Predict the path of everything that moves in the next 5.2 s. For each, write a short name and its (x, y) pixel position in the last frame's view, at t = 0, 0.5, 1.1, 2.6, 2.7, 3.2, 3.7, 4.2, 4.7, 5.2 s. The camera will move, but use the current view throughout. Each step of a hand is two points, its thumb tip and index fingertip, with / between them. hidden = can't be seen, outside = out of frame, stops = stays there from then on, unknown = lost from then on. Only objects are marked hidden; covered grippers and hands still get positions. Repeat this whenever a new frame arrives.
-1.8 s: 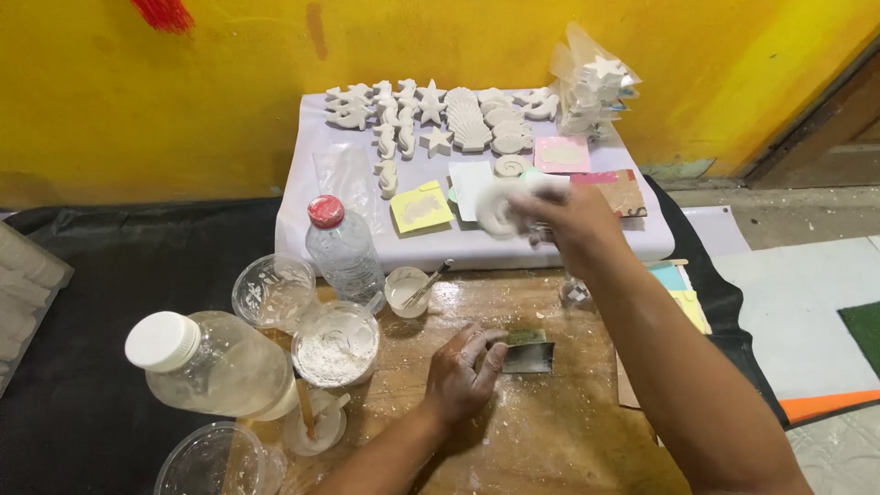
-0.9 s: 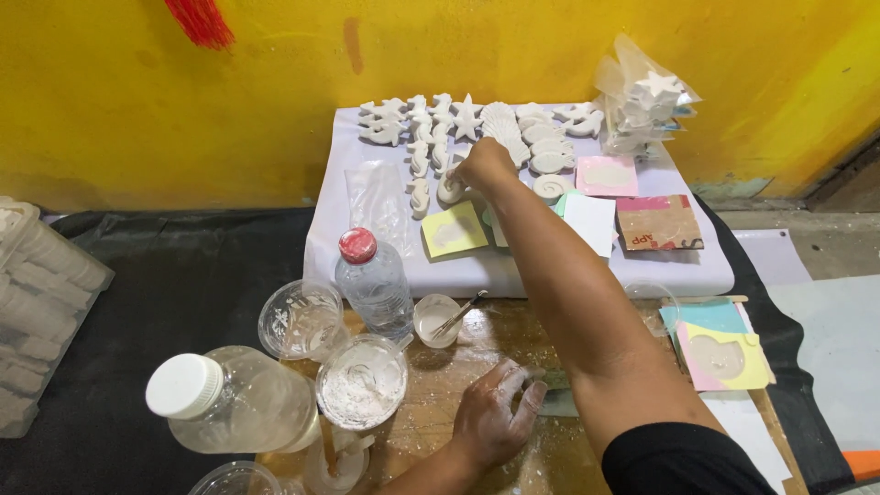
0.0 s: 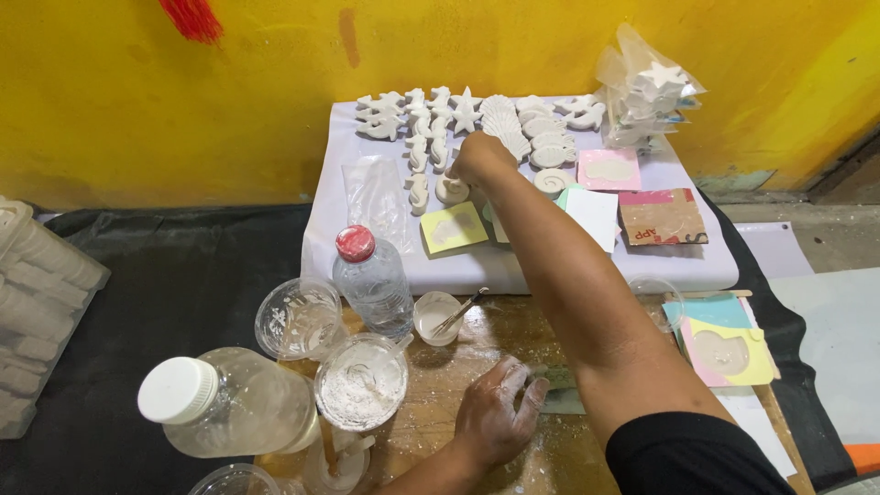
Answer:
yellow seahorse mold: (452, 228) (452, 228) (448, 232) (487, 223) (513, 266) (559, 371) (553, 355) (546, 346) stops
left hand: (541, 382)/(544, 370) (538, 382)/(532, 406) (547, 389)/(542, 387) (538, 395)/(539, 376) (525, 379)/(535, 351) (533, 388)/(533, 359) (524, 383)/(530, 355) (523, 369)/(523, 373) stops
right hand: (451, 176)/(466, 170) (463, 167)/(503, 176) (467, 263)/(431, 202) (511, 258)/(478, 191) (538, 310)/(502, 248) (556, 388)/(556, 313) (593, 336)/(583, 344) stops

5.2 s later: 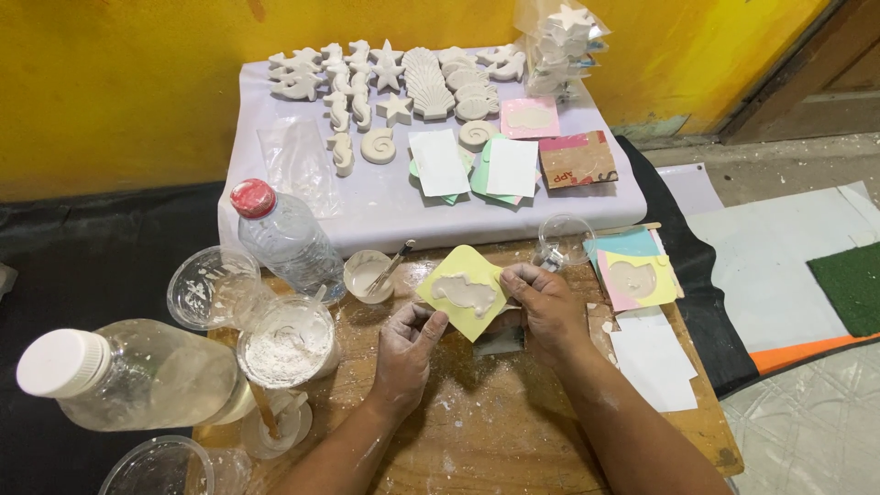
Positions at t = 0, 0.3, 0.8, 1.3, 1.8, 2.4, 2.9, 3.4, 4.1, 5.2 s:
yellow seahorse mold: (465, 292) (465, 297) (463, 299) (468, 300) (465, 295) (466, 297) (463, 292) (440, 269) (425, 261) (466, 291)
white paper card: (655, 355) (655, 355) (655, 355) (655, 355) (653, 357) (658, 353) (662, 353) (512, 338) (500, 301) (472, 328)
left hand: (444, 314)/(443, 320) (421, 304)/(431, 298) (418, 305)/(424, 304) (421, 302)/(424, 304) (417, 300)/(421, 305) (417, 308)/(424, 304) (416, 306)/(422, 301) (397, 299)/(401, 300) (391, 313)/(394, 313) (433, 326)/(438, 324)
right hand: (502, 274)/(497, 284) (503, 277)/(498, 289) (498, 277)/(492, 287) (542, 293)/(546, 286) (636, 378)/(673, 338) (632, 379)/(678, 319) (662, 328)/(676, 341) (516, 322)/(527, 285) (497, 293)/(510, 296) (501, 283)/(467, 297)

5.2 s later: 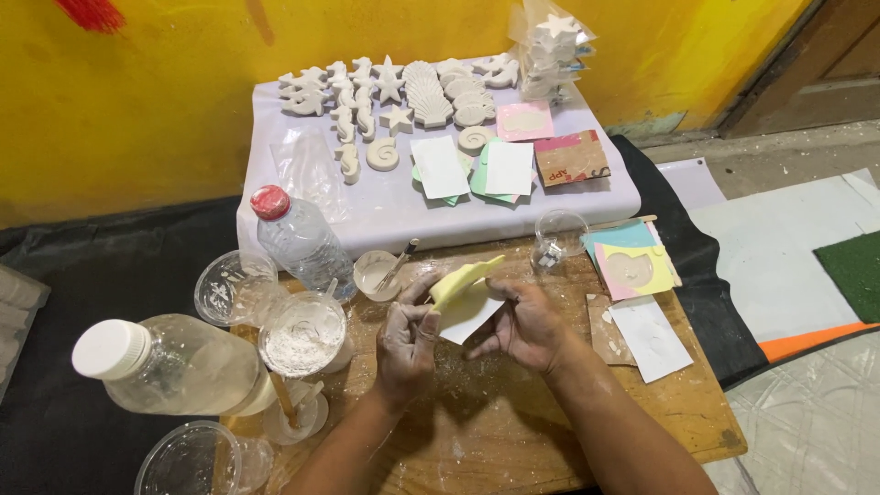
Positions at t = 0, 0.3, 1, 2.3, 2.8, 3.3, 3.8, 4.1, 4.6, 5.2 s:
yellow seahorse mold: (463, 282) (473, 292) (478, 307) (461, 328) (461, 328) (461, 326) (452, 318) (449, 319) (460, 320) (465, 309)
white paper card: (469, 315) (473, 324) (473, 304) (447, 319) (447, 319) (445, 317) (440, 317) (437, 320) (445, 322) (448, 323)
folded dark sandpaper piece: hidden hidden hidden hidden hidden hidden hidden (504, 321) (526, 297) (544, 293)
left hand: (434, 315)/(439, 314) (440, 318)/(438, 315) (452, 342)/(446, 316) (459, 308)/(450, 319) (461, 307)/(450, 322) (458, 303)/(448, 319) (438, 298)/(438, 308) (434, 301)/(433, 307) (458, 306)/(443, 314) (466, 312)/(447, 329)
right hand: (498, 276)/(466, 291) (507, 273)/(471, 283) (507, 262)/(486, 272) (453, 334)/(462, 305) (447, 340)/(456, 308) (450, 334)/(457, 307) (485, 305)/(481, 290) (504, 330)/(499, 310) (516, 313)/(517, 289) (479, 340)/(484, 316)

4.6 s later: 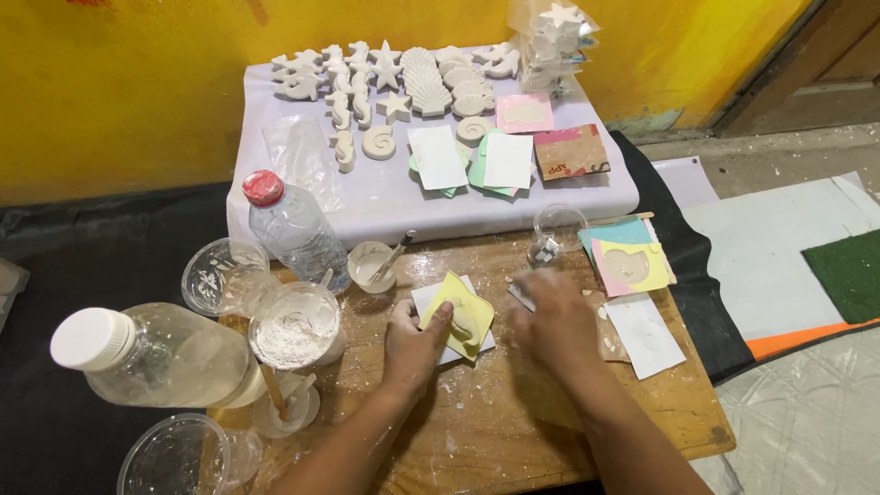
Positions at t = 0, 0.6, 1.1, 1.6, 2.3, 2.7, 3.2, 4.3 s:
white paper card: (445, 318) (447, 317) (471, 346) stops
folded dark sandpaper piece: (524, 293) (543, 288) stops
left hand: (456, 301)/(440, 309) (464, 308)/(444, 324) (432, 311)/(430, 300) (451, 346)/(448, 305) (449, 341)/(448, 306) (448, 343)/(448, 309) (453, 338)/(448, 304) (450, 339)/(447, 288)
right hand: (514, 309)/(516, 285) (476, 336)/(481, 312) (479, 329)/(478, 311) (490, 345)/(489, 315) (487, 328)/(484, 312) (487, 337)/(487, 319) (486, 326)/(486, 306) (473, 332)/(466, 309)

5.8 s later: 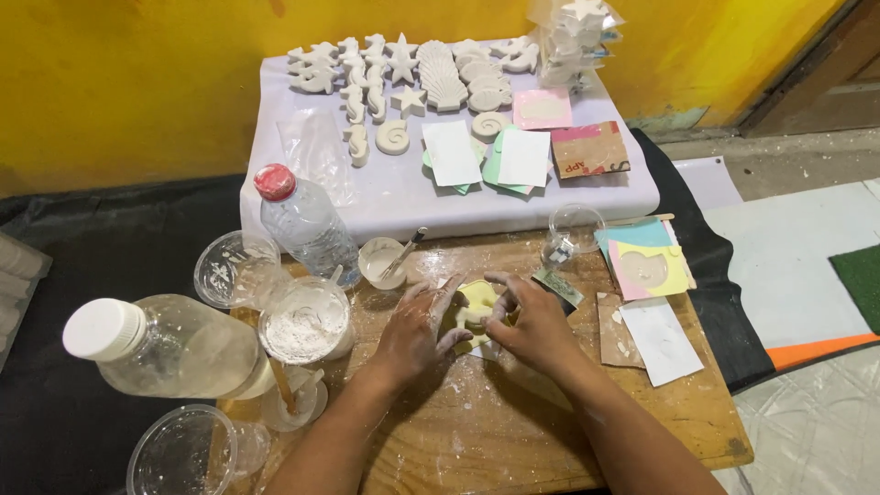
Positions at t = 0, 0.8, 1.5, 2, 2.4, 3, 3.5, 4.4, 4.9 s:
yellow seahorse mold: (477, 311) (478, 316) (477, 315) (478, 335) (481, 336) (483, 336) (481, 335) (478, 305) (461, 292)
white paper card: (483, 346) (483, 346) (483, 346) (483, 346) (483, 346) (483, 346) (482, 363) (480, 275) (477, 273)
left hand: (455, 334)/(448, 281) (459, 342)/(452, 299) (448, 338)/(449, 294) (475, 351)/(469, 300) (475, 349)/(461, 282) (449, 320)/(452, 308) (452, 322)/(453, 316) (467, 308)/(448, 310) (465, 310)/(449, 286)
right hand: (485, 327)/(489, 297) (494, 332)/(501, 298) (494, 341)/(494, 303) (495, 324)/(495, 313) (496, 325)/(499, 311) (493, 316)/(495, 312) (494, 316)/(494, 313) (491, 299)/(496, 294) (477, 313)/(483, 309)

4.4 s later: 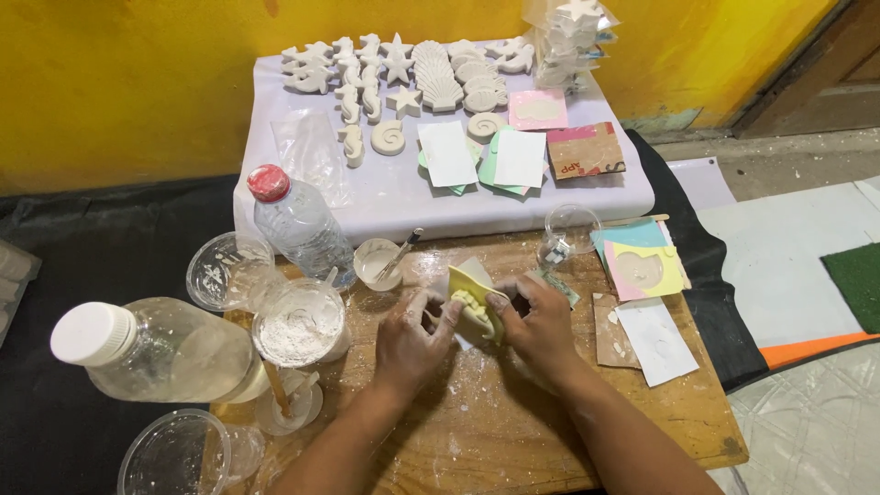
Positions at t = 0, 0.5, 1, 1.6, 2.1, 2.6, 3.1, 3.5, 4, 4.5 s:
yellow seahorse mold: (474, 305) (457, 292) (462, 302) (460, 303) (457, 303) (429, 313) (429, 316) (437, 318) (456, 311) (418, 275)
white paper card: (476, 281) (469, 281) (482, 287) (494, 280) (490, 275) (460, 291) (457, 298) (451, 298) (455, 297) (451, 306)
left hand: (463, 308)/(444, 310) (461, 310)/(445, 286) (466, 308)/(450, 283) (457, 309)/(449, 280) (456, 306)/(449, 277) (433, 305)/(451, 296) (444, 301)/(461, 292) (450, 306)/(442, 284) (417, 298)/(424, 321) (449, 303)/(447, 300)
right hand: (487, 299)/(492, 294) (473, 313)/(479, 309) (476, 312)/(483, 303) (485, 302)/(489, 305) (480, 318)/(469, 286) (463, 373)/(445, 305) (436, 384)/(438, 305) (475, 357)/(470, 290) (485, 320)/(480, 300) (485, 307)/(518, 255)

